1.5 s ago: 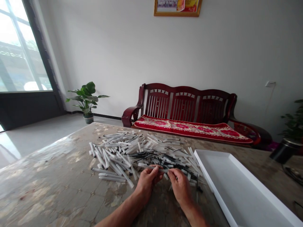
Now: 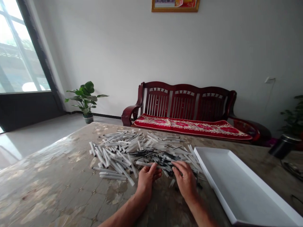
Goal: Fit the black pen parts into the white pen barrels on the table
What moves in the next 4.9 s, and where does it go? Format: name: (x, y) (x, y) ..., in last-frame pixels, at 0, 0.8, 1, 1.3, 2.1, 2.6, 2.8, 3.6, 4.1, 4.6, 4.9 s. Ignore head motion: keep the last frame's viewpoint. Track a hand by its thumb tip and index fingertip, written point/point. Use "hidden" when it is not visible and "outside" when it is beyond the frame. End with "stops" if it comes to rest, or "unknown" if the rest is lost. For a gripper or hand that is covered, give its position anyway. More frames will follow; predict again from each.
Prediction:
white pen barrel: (151, 166) (144, 163) (155, 165) (157, 166) (151, 161) hidden hidden hidden hidden hidden hidden
bunch of white pens: (116, 140) (116, 140) (116, 140) (116, 140) (116, 140) (116, 140) (116, 140) (113, 140) (120, 137) (106, 145) (91, 157)
left hand: (158, 162)/(155, 165) (153, 161)/(153, 163) (161, 165)/(161, 166) (155, 161)/(158, 159) (152, 160)/(152, 151) (138, 155)/(140, 151) (125, 151)/(124, 145) (115, 143)/(116, 133) (130, 135)/(130, 130) (120, 139)/(119, 137) (110, 145)/(107, 145)
right hand: (174, 167)/(171, 163) (189, 162)/(187, 160) (174, 167)/(170, 166) (166, 171)/(164, 179) (171, 171)/(168, 169) (172, 171)/(172, 163) (172, 171)/(171, 164) (171, 173)/(167, 172) unknown

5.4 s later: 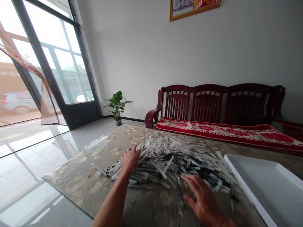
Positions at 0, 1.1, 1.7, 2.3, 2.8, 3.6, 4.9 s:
white pen barrel: hidden hidden hidden (158, 178) (181, 172) (185, 176) (184, 168)
bunch of white pens: (124, 164) (131, 160) stops
left hand: (138, 149)/(135, 147) (121, 158)/(119, 157) (129, 165)/(126, 161) (148, 180)/(140, 162) (144, 186)/(139, 165) (188, 177)/(186, 173) (190, 168)/(188, 168)
right hand: (185, 195)/(181, 178) (158, 185)/(157, 168) (150, 183)/(146, 185) (176, 184)/(167, 180) (190, 181)/(186, 176) (197, 179)/(192, 178) (202, 173)/(201, 180)

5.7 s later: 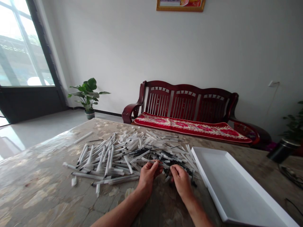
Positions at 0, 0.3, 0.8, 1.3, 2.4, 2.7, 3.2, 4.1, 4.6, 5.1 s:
white pen barrel: (155, 163) (155, 163) (152, 162) (156, 164) (149, 161) (155, 162) (161, 165) (158, 164) (144, 155) hidden
left hand: (159, 162)/(158, 162) (159, 162)/(158, 162) (157, 160)/(156, 164) (160, 162)/(159, 163) (156, 159)/(155, 160) (161, 162)/(160, 163) (154, 158)/(157, 159) (159, 162)/(159, 159) (145, 160)/(147, 156) (125, 169)/(134, 166)
right hand: (171, 166)/(169, 171) (172, 165)/(169, 170) (174, 167)/(171, 164) (174, 165)/(170, 165) (192, 160)/(189, 160) (178, 163)/(173, 165) (171, 166)/(170, 177) (171, 169)/(168, 168) (180, 164)/(180, 157) (178, 166)/(174, 163)

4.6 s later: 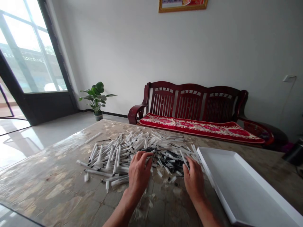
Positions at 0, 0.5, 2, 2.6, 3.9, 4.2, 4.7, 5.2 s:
white pen barrel: hidden (138, 164) (165, 161) (164, 160) (163, 159) (167, 161) (156, 156) (165, 162)
left hand: (150, 159)/(152, 155) (132, 167)/(140, 165) (162, 157)/(161, 160) (162, 157)/(161, 159) (162, 156)/(160, 158) (164, 157)/(163, 159) (151, 151)/(152, 154) (162, 156)/(163, 159)
right hand: (185, 164)/(185, 157) (183, 166)/(179, 163) (181, 164)/(180, 165) (182, 164)/(180, 165) (185, 163)/(183, 160) (183, 162)/(179, 170) (191, 159)/(189, 169) (191, 160)/(185, 162)

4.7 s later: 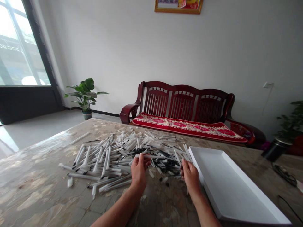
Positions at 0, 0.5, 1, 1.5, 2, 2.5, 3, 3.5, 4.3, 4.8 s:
white pen barrel: (148, 156) (157, 162) (157, 166) (152, 158) (144, 152) hidden hidden hidden hidden hidden
left hand: (143, 152)/(144, 155) (154, 157)/(155, 159) (151, 157)/(154, 162) (157, 161)/(153, 152) (145, 154)/(145, 149) (122, 180)/(125, 177) (125, 181)/(129, 182) (148, 178)/(150, 180) (144, 173)/(149, 170) (146, 177)/(148, 173)
right hand: (183, 159)/(180, 169) (182, 160)/(176, 162) (165, 169)/(163, 176) (181, 163)/(180, 162) (189, 163)/(188, 158) (174, 173)/(170, 172) (181, 163)/(178, 159) (163, 171)/(162, 176) (189, 160)/(187, 159) (166, 171)/(162, 173)

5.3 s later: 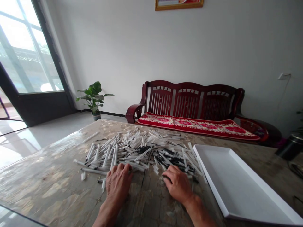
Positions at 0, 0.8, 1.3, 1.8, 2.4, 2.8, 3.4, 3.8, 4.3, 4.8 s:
white pen with black tip: hidden (143, 170) (162, 163) (160, 161) (167, 162) (170, 168) (165, 161) (165, 161) stops
left hand: (130, 173)/(130, 171) (147, 164)/(147, 162) (160, 158)/(157, 159) (156, 155)/(154, 158) (164, 161)/(166, 164) (167, 172)/(169, 169) (163, 160)/(163, 158) (160, 158)/(160, 159) stops
right hand: (168, 176)/(163, 176) (174, 169)/(169, 161) (173, 164)/(171, 172) (173, 164)/(172, 168) (177, 162)/(172, 163) (175, 162)/(175, 170) (176, 161)/(175, 167) (174, 162)/(172, 163) stops

